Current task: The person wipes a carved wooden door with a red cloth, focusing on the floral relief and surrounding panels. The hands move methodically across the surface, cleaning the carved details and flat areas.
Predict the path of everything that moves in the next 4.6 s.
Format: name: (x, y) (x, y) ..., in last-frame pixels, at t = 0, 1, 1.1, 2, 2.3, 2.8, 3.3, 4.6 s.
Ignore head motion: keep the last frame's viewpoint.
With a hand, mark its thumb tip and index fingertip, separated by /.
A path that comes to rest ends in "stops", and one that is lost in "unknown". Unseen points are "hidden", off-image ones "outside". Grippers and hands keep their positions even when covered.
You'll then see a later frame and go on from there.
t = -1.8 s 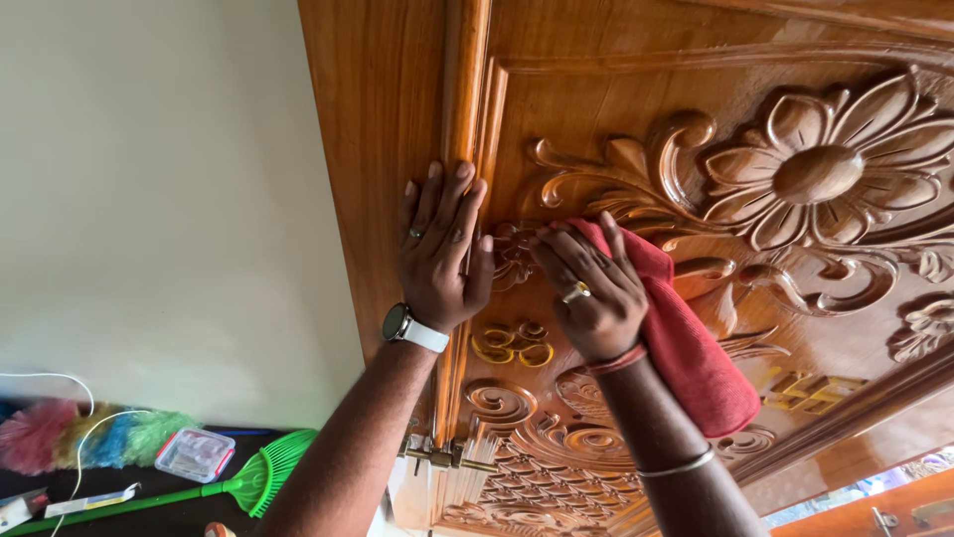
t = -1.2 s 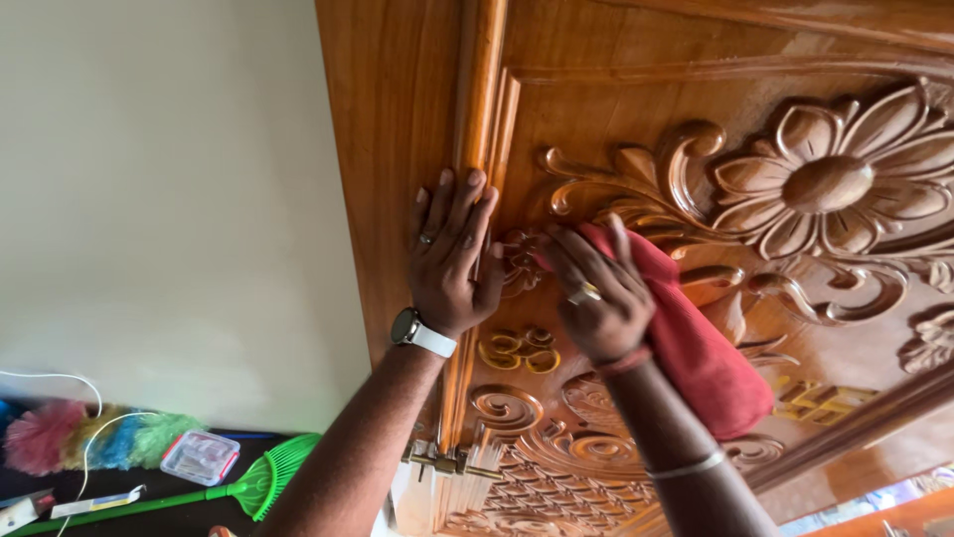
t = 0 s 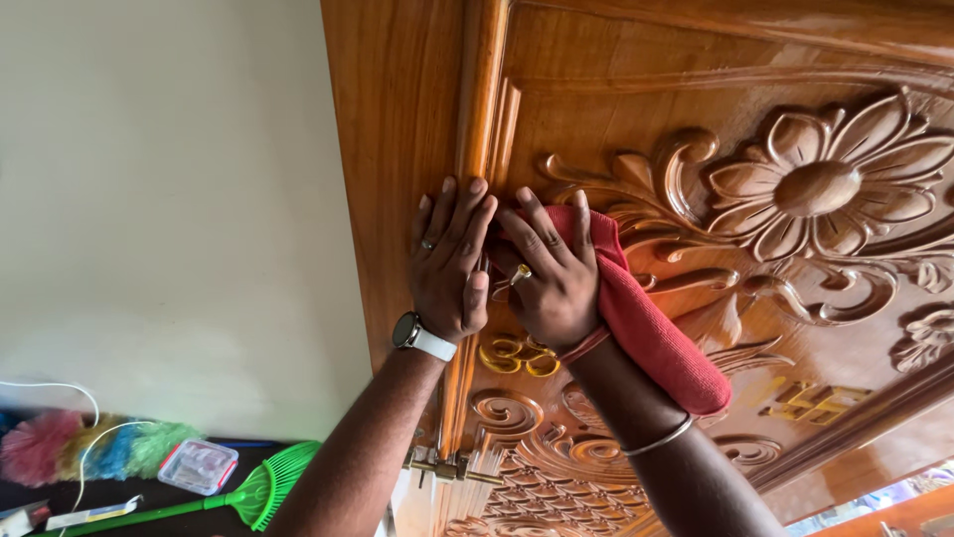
red cloth: (637, 313) (719, 319) (690, 304) (631, 318) (705, 346) (624, 333) (680, 332) (728, 351)
left hand: (479, 267)/(485, 194) (445, 273)/(448, 228) (446, 279)/(449, 235) (444, 277)/(452, 236) (443, 277)/(452, 234) (452, 276)/(460, 235) (446, 276)/(456, 236) (483, 289)/(466, 238)
right hand: (509, 262)/(491, 243) (635, 231)/(636, 186) (616, 214)/(628, 166) (521, 250)/(504, 216) (587, 299)/(589, 272) (518, 267)/(502, 231) (578, 244)/(576, 207) (638, 269)/(641, 229)

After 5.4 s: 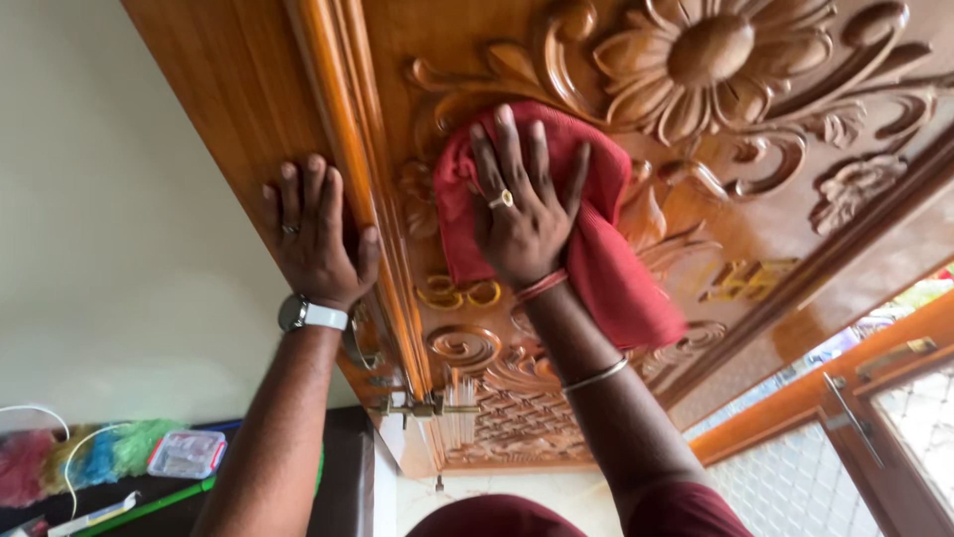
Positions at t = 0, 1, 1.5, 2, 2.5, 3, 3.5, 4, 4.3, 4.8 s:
red cloth: (578, 231) (688, 273) (669, 273) (609, 270) (594, 294) (631, 275) (631, 287) (630, 279) (625, 288) (558, 285)
left hand: (369, 224)/(332, 170) (427, 232)/(390, 179) (475, 201)/(474, 151) (485, 208)/(480, 154) (499, 219)/(484, 158) (503, 217)/(491, 161) (497, 216)/(487, 159) (492, 218)/(484, 166) stops
right hand: (490, 180)/(494, 133) (663, 207)/(709, 168) (638, 214)/(649, 187) (583, 215)/(603, 181) (540, 245)/(540, 209) (571, 227)/(594, 191) (584, 251)/(614, 215) (589, 260)/(616, 215) (593, 254)/(615, 211) (530, 260)/(537, 214)

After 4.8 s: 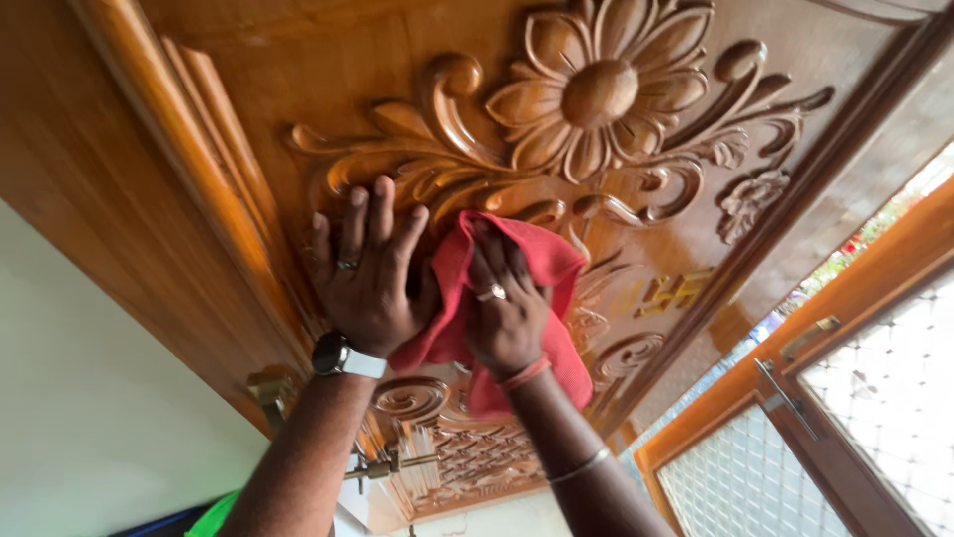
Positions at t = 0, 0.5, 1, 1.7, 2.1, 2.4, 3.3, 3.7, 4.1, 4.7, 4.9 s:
red cloth: (510, 310) (512, 309) (505, 314) (496, 317) (485, 300) (500, 300) (567, 274) (575, 273) (573, 279) (574, 281) (567, 287)
left hand: (426, 254)/(413, 199) (408, 249)/(412, 200) (409, 248)/(416, 201) (419, 255)/(411, 209) (422, 256)/(405, 210) (422, 255)/(409, 213) (420, 257)/(414, 218) (417, 254)/(408, 216) (419, 257)/(411, 221) (422, 255)/(410, 215) (461, 263)/(441, 213)
right hand: (476, 288)/(475, 241) (471, 283)/(462, 237) (469, 271)/(462, 230) (501, 277)/(497, 222) (488, 271)/(486, 221) (488, 262)/(487, 224) (580, 233)/(601, 190) (586, 240)/(589, 186) (591, 242)/(599, 192) (583, 235)/(599, 194) (585, 244)/(595, 198)

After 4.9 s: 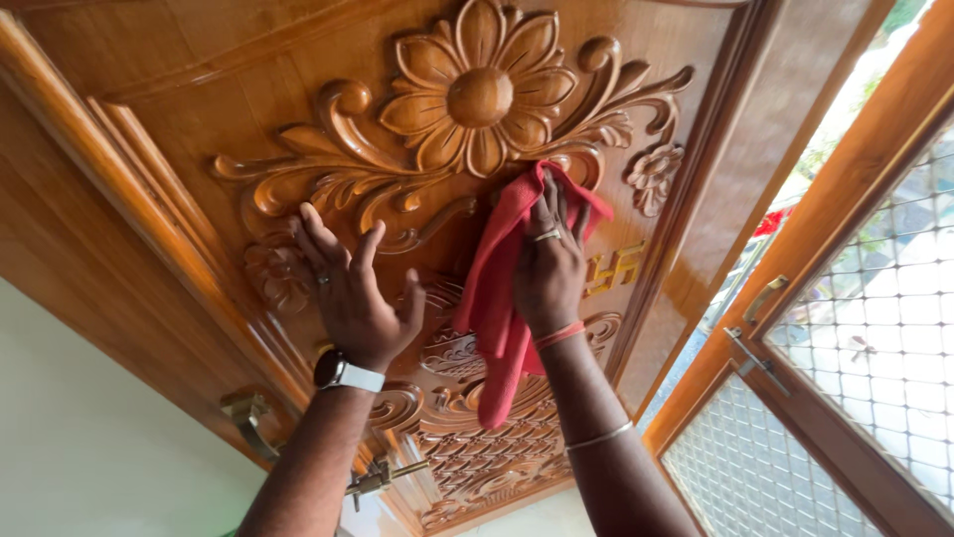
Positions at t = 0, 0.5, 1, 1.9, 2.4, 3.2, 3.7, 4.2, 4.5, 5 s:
red cloth: (513, 276) (527, 286) (536, 259) (558, 262) (539, 255) (521, 285) (538, 270) (548, 270) (556, 250) (554, 296)
left hand: (404, 265)/(376, 221) (498, 216)/(509, 160) (503, 217)/(503, 173) (514, 229)/(520, 195) (507, 225)/(511, 182) (495, 222)/(505, 192) (497, 218)/(510, 190) (505, 217)/(519, 189) (504, 215)/(518, 188) (509, 206)/(518, 183)
right hand: (525, 234)/(525, 190) (524, 250)/(536, 199) (532, 219)/(532, 179) (581, 197)/(570, 166) (557, 197)/(542, 170) (517, 240)/(543, 192) (544, 237)/(557, 192) (558, 229)/(595, 175) (560, 224)/(594, 172) (566, 274)/(563, 240)

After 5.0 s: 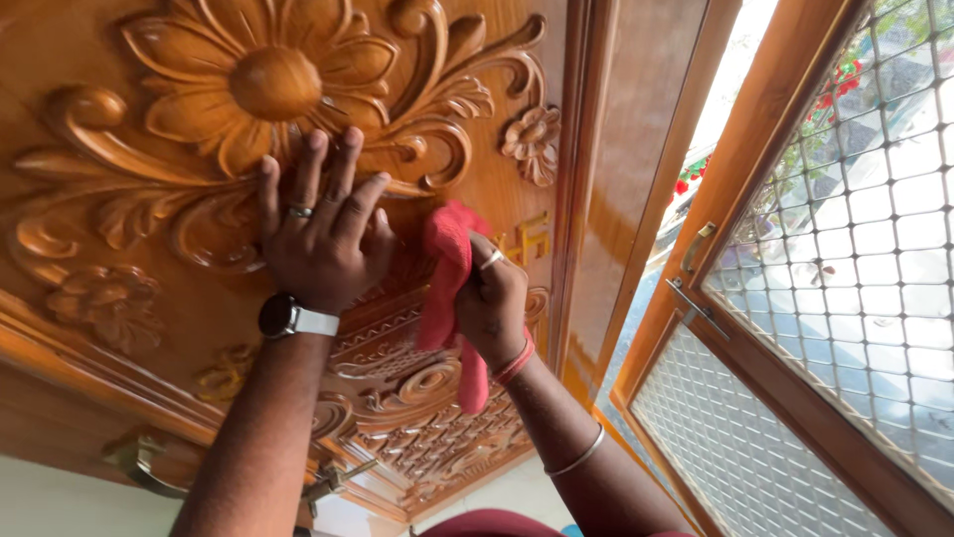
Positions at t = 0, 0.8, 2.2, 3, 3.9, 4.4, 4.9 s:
red cloth: (450, 291) (462, 309) (552, 197) (555, 178) (535, 163) (550, 154) (545, 153)
left hand: (375, 204)/(380, 177) (446, 264)/(435, 234) (441, 186)/(429, 169) (427, 129)/(431, 81) (426, 136)/(435, 81) (418, 140)/(431, 80) (418, 144)/(428, 85)
right hand: (461, 264)/(450, 230) (457, 283)/(470, 226) (513, 181)/(506, 143) (506, 172)/(488, 139) (491, 161)/(478, 122) (494, 136)/(481, 107) (498, 129)/(480, 100)

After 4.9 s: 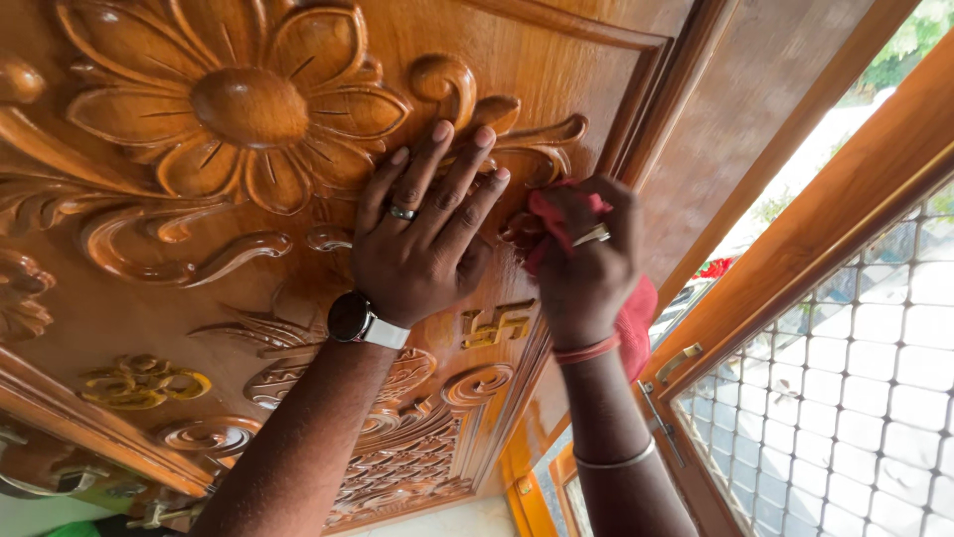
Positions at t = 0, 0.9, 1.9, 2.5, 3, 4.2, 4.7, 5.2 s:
red cloth: (590, 263) (593, 264) (596, 254) (588, 298) (576, 309) (594, 299) (578, 291) (555, 297)
right hand: (550, 221)/(543, 192) (538, 217)/(537, 179) (578, 204)/(586, 173) (566, 245)/(575, 228) (551, 267)/(568, 253) (544, 272)/(538, 252) (519, 263)/(518, 238) (490, 258)/(484, 234)

